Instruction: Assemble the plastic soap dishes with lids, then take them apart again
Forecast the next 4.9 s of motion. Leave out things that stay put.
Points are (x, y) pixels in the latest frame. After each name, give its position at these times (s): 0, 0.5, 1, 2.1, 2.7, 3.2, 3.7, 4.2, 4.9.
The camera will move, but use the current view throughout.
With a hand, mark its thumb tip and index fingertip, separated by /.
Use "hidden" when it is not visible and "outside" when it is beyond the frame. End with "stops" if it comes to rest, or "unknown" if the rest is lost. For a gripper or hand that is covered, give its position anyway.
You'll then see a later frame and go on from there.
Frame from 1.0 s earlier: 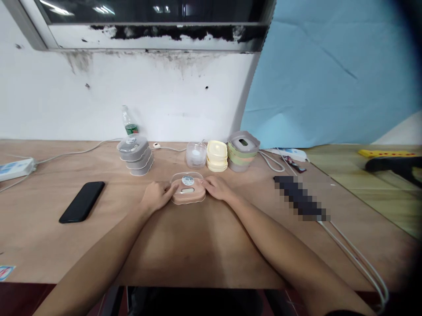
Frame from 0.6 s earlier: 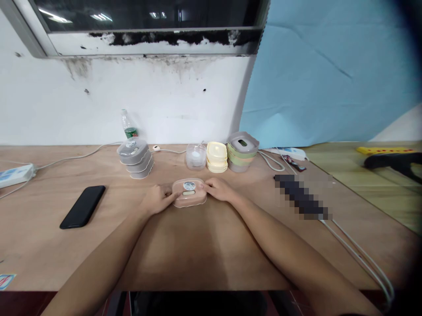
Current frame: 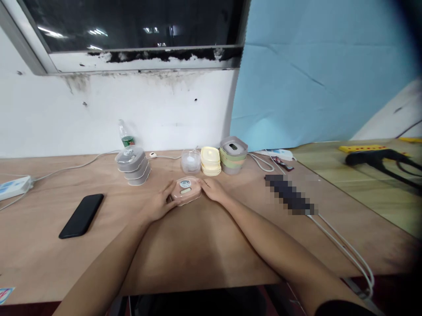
pink soap dish with clear lid: (187, 190) (166, 178) (160, 175) (147, 169) (144, 173) stops
cream soap dish tray: (210, 155) (210, 155) (210, 155) (210, 155) (210, 156) (184, 185) (185, 199) stops
left hand: (179, 202)/(176, 182) (167, 187)/(159, 176) (162, 184)/(161, 173) (154, 179)/(155, 170) (170, 189)/(171, 181) (180, 197)/(171, 174) (178, 197)/(179, 190) (175, 195)/(179, 190) (176, 197)/(178, 187)
right hand: (198, 180)/(204, 192) (194, 188)/(203, 195) (194, 188)/(201, 193) (200, 181)/(200, 182) (215, 168)/(214, 163) (198, 183)/(199, 186) (227, 165)/(231, 157) (233, 163)/(240, 152) (232, 160)/(236, 156)

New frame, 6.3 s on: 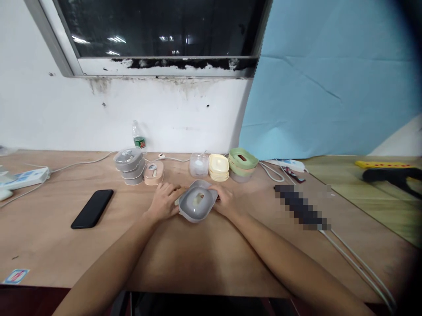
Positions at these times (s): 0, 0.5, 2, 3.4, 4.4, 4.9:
gray slotted soap dish: (197, 201) (198, 193) (193, 201) (193, 202) (186, 188) (152, 168)
clear plastic lid: (199, 163) (199, 163) (199, 165) (193, 197) (186, 184) (153, 163)
left hand: (183, 201)/(186, 189) (184, 209)/(180, 200) (179, 189)/(180, 188) (182, 192)/(184, 189) (181, 202)/(179, 179) (160, 177)/(145, 163)
right hand: (208, 197)/(206, 191) (206, 192)/(209, 195) (205, 170)/(205, 166) (204, 198)/(214, 203) (208, 187)/(211, 200) (206, 189)/(209, 200)

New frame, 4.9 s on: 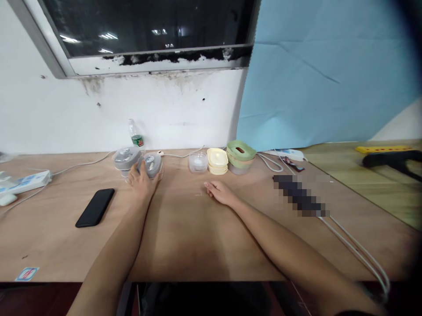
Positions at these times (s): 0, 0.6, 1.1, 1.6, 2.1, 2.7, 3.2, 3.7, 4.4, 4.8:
green slotted soap dish: (241, 150) (240, 152) (233, 149) (190, 189) (180, 182) (179, 180) (179, 181) (179, 177) (190, 193) (192, 192)
cream soap dish tray: (218, 156) (218, 156) (218, 156) (218, 156) (217, 159) (203, 168) (190, 197) (186, 198) (191, 206) (195, 204)
left hand: (159, 174)/(144, 162) (175, 183)/(173, 175) (179, 187)/(178, 176) (182, 190)/(180, 174) (174, 180)/(168, 173) (182, 190)/(171, 174) (182, 189)/(170, 176) (179, 185)/(171, 173) (186, 210)/(184, 183) (188, 207)/(185, 182)
right hand: (205, 184)/(209, 195) (245, 162)/(249, 155) (229, 167)/(237, 165) (205, 181)/(208, 188) (217, 171)/(219, 162) (212, 182)/(218, 179) (205, 190)/(200, 184) (201, 205)/(196, 195) (199, 198)/(196, 182) (200, 199)/(198, 179)

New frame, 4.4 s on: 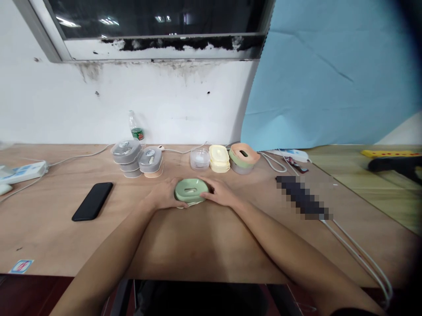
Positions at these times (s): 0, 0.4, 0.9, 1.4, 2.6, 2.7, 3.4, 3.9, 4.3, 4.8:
green slotted soap dish: (191, 190) (193, 189) (193, 189) (195, 191) (192, 191) (192, 189) (189, 192) (184, 181) (150, 154) (147, 155)
clear plastic lid: (200, 158) (200, 158) (200, 158) (199, 159) (192, 185) (193, 184) (190, 187) (185, 177) (149, 148) (147, 150)
left hand: (186, 207)/(185, 180) (188, 205)/(185, 178) (190, 202)/(185, 177) (191, 202)/(187, 179) (181, 182)/(183, 177) (180, 182)/(183, 179) (187, 206)/(188, 179) (181, 197)/(180, 171) (155, 166)/(140, 150) (148, 163)/(133, 152)
right hand: (200, 195)/(197, 178) (201, 196)/(200, 175) (201, 190)/(201, 179) (206, 166)/(207, 156) (203, 183)/(214, 194) (202, 184)/(213, 194) (203, 179)/(212, 190) (209, 174)/(211, 184) stops

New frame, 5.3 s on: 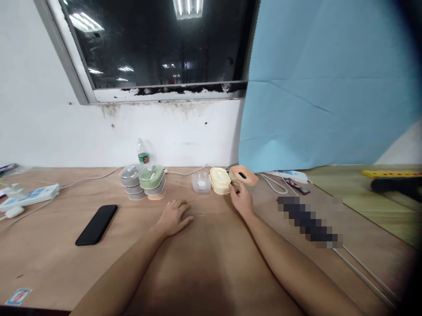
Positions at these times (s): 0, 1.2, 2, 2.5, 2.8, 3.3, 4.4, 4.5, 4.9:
cream soap dish tray: (220, 177) (220, 178) (200, 198) (195, 215) (194, 214) (195, 215) hidden hidden hidden
pink slotted soap dish: (243, 175) (243, 175) (243, 175) (242, 176) (243, 174) (212, 184) (195, 214) stops
clear plastic lid: (201, 182) (201, 182) (201, 182) (201, 182) (201, 182) (201, 182) (202, 184) (200, 184) (192, 202)
left hand: (192, 217)/(192, 207) (185, 216)/(185, 206) (184, 209)/(180, 191) (182, 211)/(187, 206) (182, 211)/(186, 205) (183, 209)/(180, 192) (184, 207)/(183, 212) (184, 207)/(184, 207) (182, 206)/(181, 192)
right hand: (230, 185)/(231, 182) (233, 186)/(235, 179) (214, 199)/(217, 202) (243, 183)/(245, 178) (244, 182)/(244, 182) (220, 195)/(225, 189) (204, 194)/(204, 191) (206, 195)/(207, 191) (204, 202)/(205, 201)

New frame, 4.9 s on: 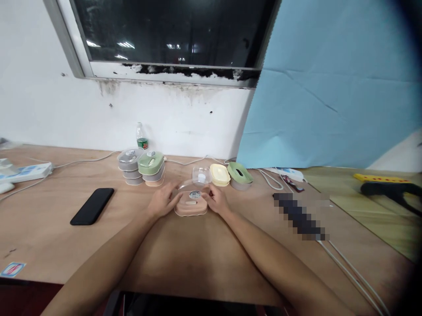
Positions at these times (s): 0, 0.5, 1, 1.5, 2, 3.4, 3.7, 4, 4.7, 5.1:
pink slotted soap dish: (191, 205) (189, 208) (191, 206) (195, 200) (184, 190) (174, 181) stops
clear plastic lid: (191, 191) (190, 202) (192, 202) (196, 195) (185, 186) (174, 176) stops
cream soap dish tray: (220, 173) (220, 173) (220, 173) (220, 173) (220, 173) (220, 173) (220, 175) (221, 176) (193, 205) (195, 210)
left hand: (181, 195)/(181, 180) (180, 193)/(183, 193) (187, 214)/(186, 190) (186, 212)/(185, 187) (183, 201)/(179, 184) (181, 195)/(181, 184) (185, 203)/(187, 193) (185, 202)/(186, 191) (188, 207)/(187, 199) (190, 212)/(190, 200)
right hand: (203, 192)/(204, 191) (201, 200)/(211, 206) (203, 197)/(205, 201) (205, 192)/(203, 191) (206, 192)/(204, 185) (237, 181)/(240, 175) (223, 188)/(221, 181) (224, 184)/(228, 183) (232, 181)/(234, 177) (237, 180)/(241, 177)

